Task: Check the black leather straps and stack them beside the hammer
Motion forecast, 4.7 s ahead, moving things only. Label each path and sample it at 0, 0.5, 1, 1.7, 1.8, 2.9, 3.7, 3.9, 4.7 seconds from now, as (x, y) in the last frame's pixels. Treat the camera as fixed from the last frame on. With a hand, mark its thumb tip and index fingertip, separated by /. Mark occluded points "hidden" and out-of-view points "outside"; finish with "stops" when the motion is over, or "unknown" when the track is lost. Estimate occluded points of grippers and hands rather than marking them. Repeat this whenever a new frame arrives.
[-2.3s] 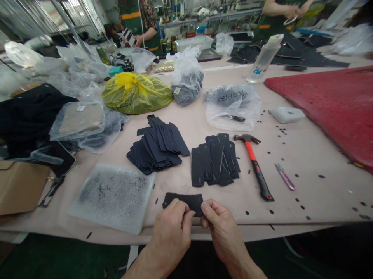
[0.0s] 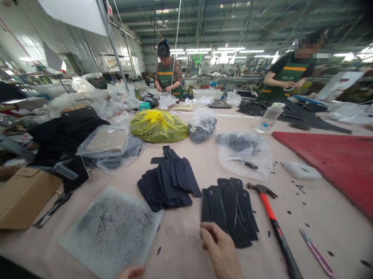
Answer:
black leather strap: hidden (198, 180) (190, 216) (194, 267) (195, 277) outside outside outside (192, 252)
right hand: (202, 227)/(199, 229) (202, 191)/(202, 198) (203, 236)/(200, 244) (207, 269)/outside (210, 272)/outside outside outside (245, 269)/outside unknown

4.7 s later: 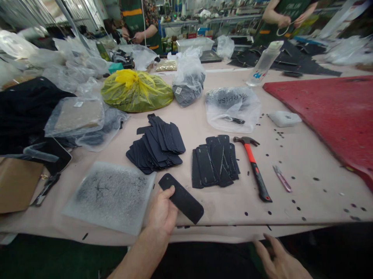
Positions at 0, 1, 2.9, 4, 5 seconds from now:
black leather strap: (181, 198) (191, 197) (206, 167) stops
black leather strap: hidden hidden hidden (182, 167) (195, 193)
left hand: (175, 187)/(172, 180) (197, 216)/(203, 216) unknown

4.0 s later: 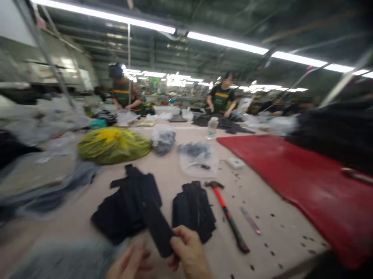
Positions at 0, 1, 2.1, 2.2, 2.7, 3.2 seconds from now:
black leather strap: (157, 227) (172, 260) (167, 256) (162, 265) (166, 259) (169, 254)
right hand: (166, 235)/(165, 241) outside outside outside unknown

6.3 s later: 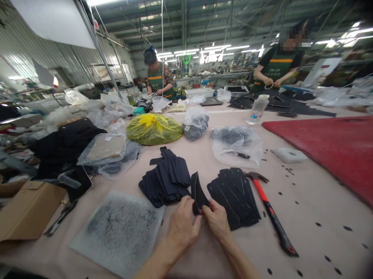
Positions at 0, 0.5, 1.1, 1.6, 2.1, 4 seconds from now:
black leather strap: (200, 193) (210, 196) (207, 217) (211, 229) (209, 223) (227, 207)
left hand: (196, 217)/(197, 204) (188, 211)/(189, 207) (206, 216)/(200, 218) (203, 227)/(199, 229) (201, 246)/(211, 247) (120, 253)/(121, 243)
right hand: (201, 205)/(200, 205) (215, 214)/(213, 216) (212, 241)/(209, 240) (211, 245)/(208, 244) (209, 246)/(207, 253) (244, 225)/(246, 236)

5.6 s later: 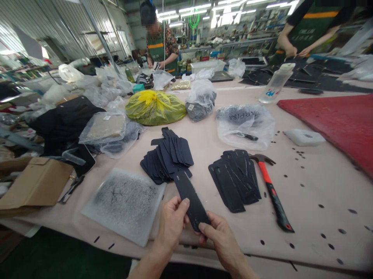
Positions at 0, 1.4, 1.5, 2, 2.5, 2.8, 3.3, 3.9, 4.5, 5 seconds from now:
black leather strap: (191, 200) (226, 186) stops
black leather strap: hidden (188, 149) (188, 148) (183, 175) (193, 195) (192, 200) (205, 207) (208, 196) (207, 201) (205, 211)
left hand: (188, 198)/(188, 210) (189, 159)/(191, 159) (188, 157)/(189, 159) (179, 190)/(175, 190) (188, 200)/(187, 214) (189, 196)/(188, 207) (198, 202)/(196, 214) (202, 221)/(211, 223) (197, 219)/(203, 226) (165, 198)/(166, 196)

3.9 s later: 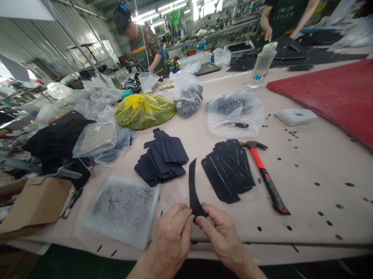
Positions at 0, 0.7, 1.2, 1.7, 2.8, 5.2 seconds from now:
black leather strap: (194, 192) (194, 198) (194, 208) (197, 228) (212, 244) hidden
left hand: (189, 219)/(197, 219) (184, 217)/(190, 224) (154, 200)/(155, 198) (183, 197)/(182, 206) (195, 219)/(204, 220) unknown
right hand: (199, 217)/(199, 225) (197, 221)/(195, 226) (210, 231)/(208, 236) unknown

